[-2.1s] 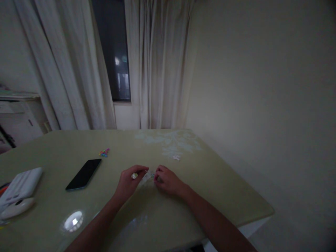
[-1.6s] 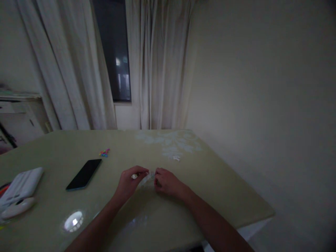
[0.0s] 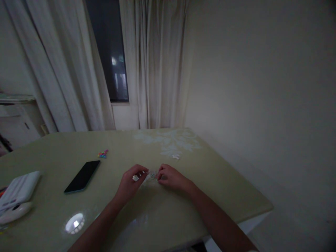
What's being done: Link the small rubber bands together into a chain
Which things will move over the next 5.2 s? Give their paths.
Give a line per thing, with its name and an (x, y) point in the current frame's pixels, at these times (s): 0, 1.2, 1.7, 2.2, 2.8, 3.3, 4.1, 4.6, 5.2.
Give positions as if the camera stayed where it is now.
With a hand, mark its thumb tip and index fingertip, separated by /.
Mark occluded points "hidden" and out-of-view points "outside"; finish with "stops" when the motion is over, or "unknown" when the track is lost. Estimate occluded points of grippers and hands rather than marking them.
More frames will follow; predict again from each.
small bunch of pale rubber bands: (146, 172) (141, 171) (149, 175) (149, 176) (150, 178) (151, 180) (143, 169) hidden hidden
left hand: (146, 173)/(148, 173) (140, 171)/(143, 171) (149, 176)/(152, 175) (149, 176)/(149, 176) (150, 179)/(148, 181) (151, 179)/(150, 181) (142, 169)/(145, 168) (143, 167)/(145, 171) (137, 174)/(136, 179)
right hand: (160, 182)/(157, 181) (159, 172)/(159, 173) (150, 175)/(151, 176) (151, 175)/(152, 176) (151, 176)/(153, 177) (152, 176)/(154, 177) (162, 159)/(162, 163) (159, 164)/(161, 167) (159, 165)/(160, 168)

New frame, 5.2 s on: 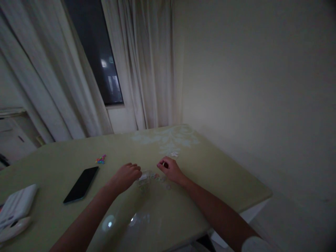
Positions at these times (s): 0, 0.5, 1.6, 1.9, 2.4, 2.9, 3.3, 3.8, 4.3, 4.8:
left hand: (137, 176)/(136, 181) (139, 176)/(139, 179) (141, 179)/(143, 180) (141, 183)/(144, 188) (140, 187)/(143, 188) (141, 197)/(144, 198) (141, 197)/(144, 198) (142, 192)/(143, 195) (147, 177)/(150, 179) (148, 175)/(149, 177)
right hand: (158, 165)/(159, 167) (157, 167)/(158, 168) (159, 182)/(157, 181) (158, 183)/(157, 181) (155, 178)/(156, 178) (157, 183)/(157, 181) (150, 191)/(150, 186) (153, 191)/(153, 189) (150, 174)/(154, 176) (150, 174)/(152, 176)

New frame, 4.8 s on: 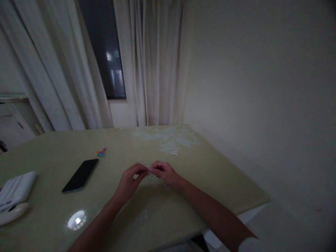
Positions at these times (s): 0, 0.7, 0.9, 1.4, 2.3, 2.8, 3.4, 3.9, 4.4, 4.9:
pale rubber band chain: (149, 170) (147, 169) (147, 169) (147, 169) (149, 171) (147, 171) (147, 173) (144, 178) (149, 175) (149, 174)
right hand: (150, 170)/(151, 172) (158, 180)/(156, 179) (156, 174)/(155, 173) (154, 173)/(154, 173) (151, 173)/(152, 173) (154, 181)/(154, 177) (156, 182)/(155, 181) (154, 184)/(155, 183) (153, 174)/(154, 176) (151, 173)/(152, 175)

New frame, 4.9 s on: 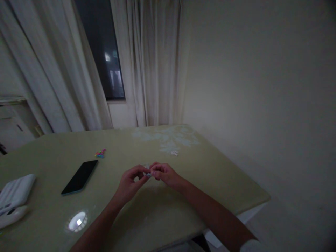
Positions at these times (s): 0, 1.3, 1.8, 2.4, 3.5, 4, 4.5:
left hand: (149, 175)/(149, 173) (147, 173)/(150, 171) (143, 171)/(146, 168) (146, 173)/(150, 171) (146, 172)/(149, 171) (146, 172)/(147, 169) (148, 170)/(148, 168)
right hand: (151, 173)/(152, 175) (150, 169)/(150, 172) (152, 173)/(153, 173) (151, 170)/(151, 173) (162, 180)/(162, 180) (151, 175)/(152, 175) (150, 177)/(151, 176)

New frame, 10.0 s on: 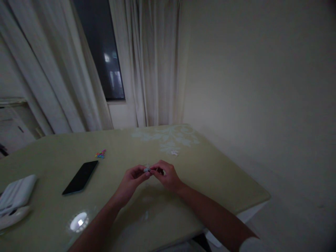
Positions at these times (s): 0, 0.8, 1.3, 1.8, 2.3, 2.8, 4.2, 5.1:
left hand: (150, 173)/(149, 173) (151, 175)/(148, 176) (151, 175)/(147, 176) (151, 173)/(150, 173) (150, 174)/(149, 174) (150, 173)/(149, 173) (143, 167)/(146, 167) (148, 170)/(146, 170)
right hand: (150, 172)/(150, 170) (152, 172)/(153, 173) (153, 171)/(154, 172) (153, 171)/(154, 173) (152, 172)/(151, 172) (152, 172)/(153, 172) (161, 156)/(161, 159) (166, 186)/(165, 183)

